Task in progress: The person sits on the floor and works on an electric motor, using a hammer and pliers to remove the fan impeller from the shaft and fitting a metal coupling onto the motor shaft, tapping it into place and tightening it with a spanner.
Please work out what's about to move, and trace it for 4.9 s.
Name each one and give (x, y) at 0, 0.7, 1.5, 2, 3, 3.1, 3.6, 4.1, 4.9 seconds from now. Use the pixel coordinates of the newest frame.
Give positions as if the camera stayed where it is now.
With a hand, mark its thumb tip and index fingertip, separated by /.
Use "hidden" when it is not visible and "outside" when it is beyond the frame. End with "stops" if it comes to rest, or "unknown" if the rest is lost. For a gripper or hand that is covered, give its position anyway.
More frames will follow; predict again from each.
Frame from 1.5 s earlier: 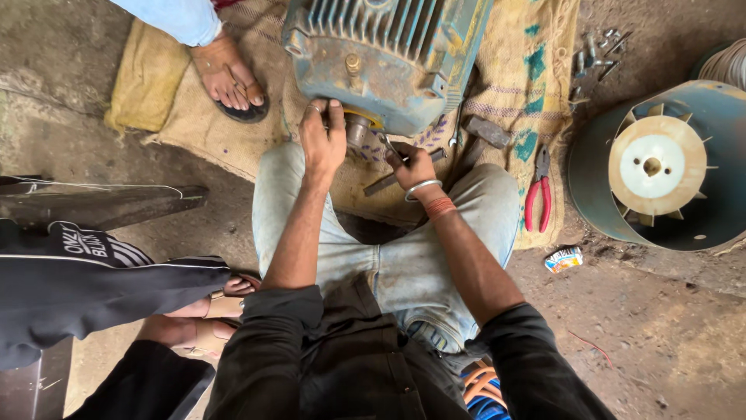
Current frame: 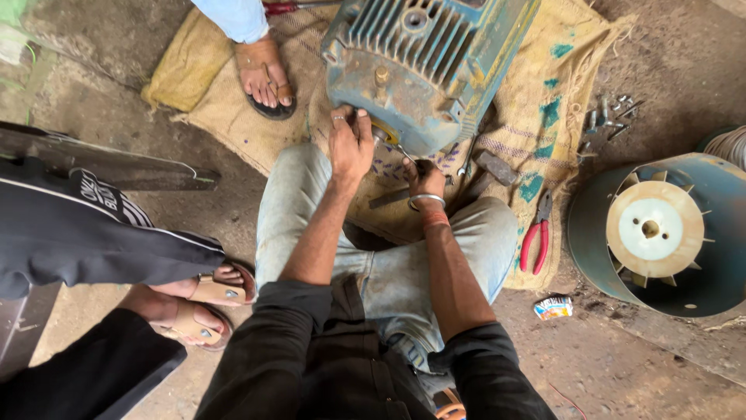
small steel spanner: (406, 155) (407, 160) (405, 174) (390, 168) (391, 174) (390, 176) (392, 173) (399, 174) (398, 177)
left hand: (363, 100)/(355, 97) (358, 103)/(355, 105) (346, 121)/(346, 123) (348, 120)/(356, 138) (368, 118)/(360, 114) (369, 117)/(360, 115) (365, 111)/(364, 121) (360, 109)/(367, 136) (356, 110)/(363, 123)
right hand: (398, 149)/(411, 155) (404, 165)/(406, 167) (402, 185)/(404, 170) (386, 178)/(394, 188) (398, 143)/(394, 143) (399, 148)/(397, 147) (401, 148)/(391, 146) (402, 146)/(401, 151) (403, 148)/(400, 149)

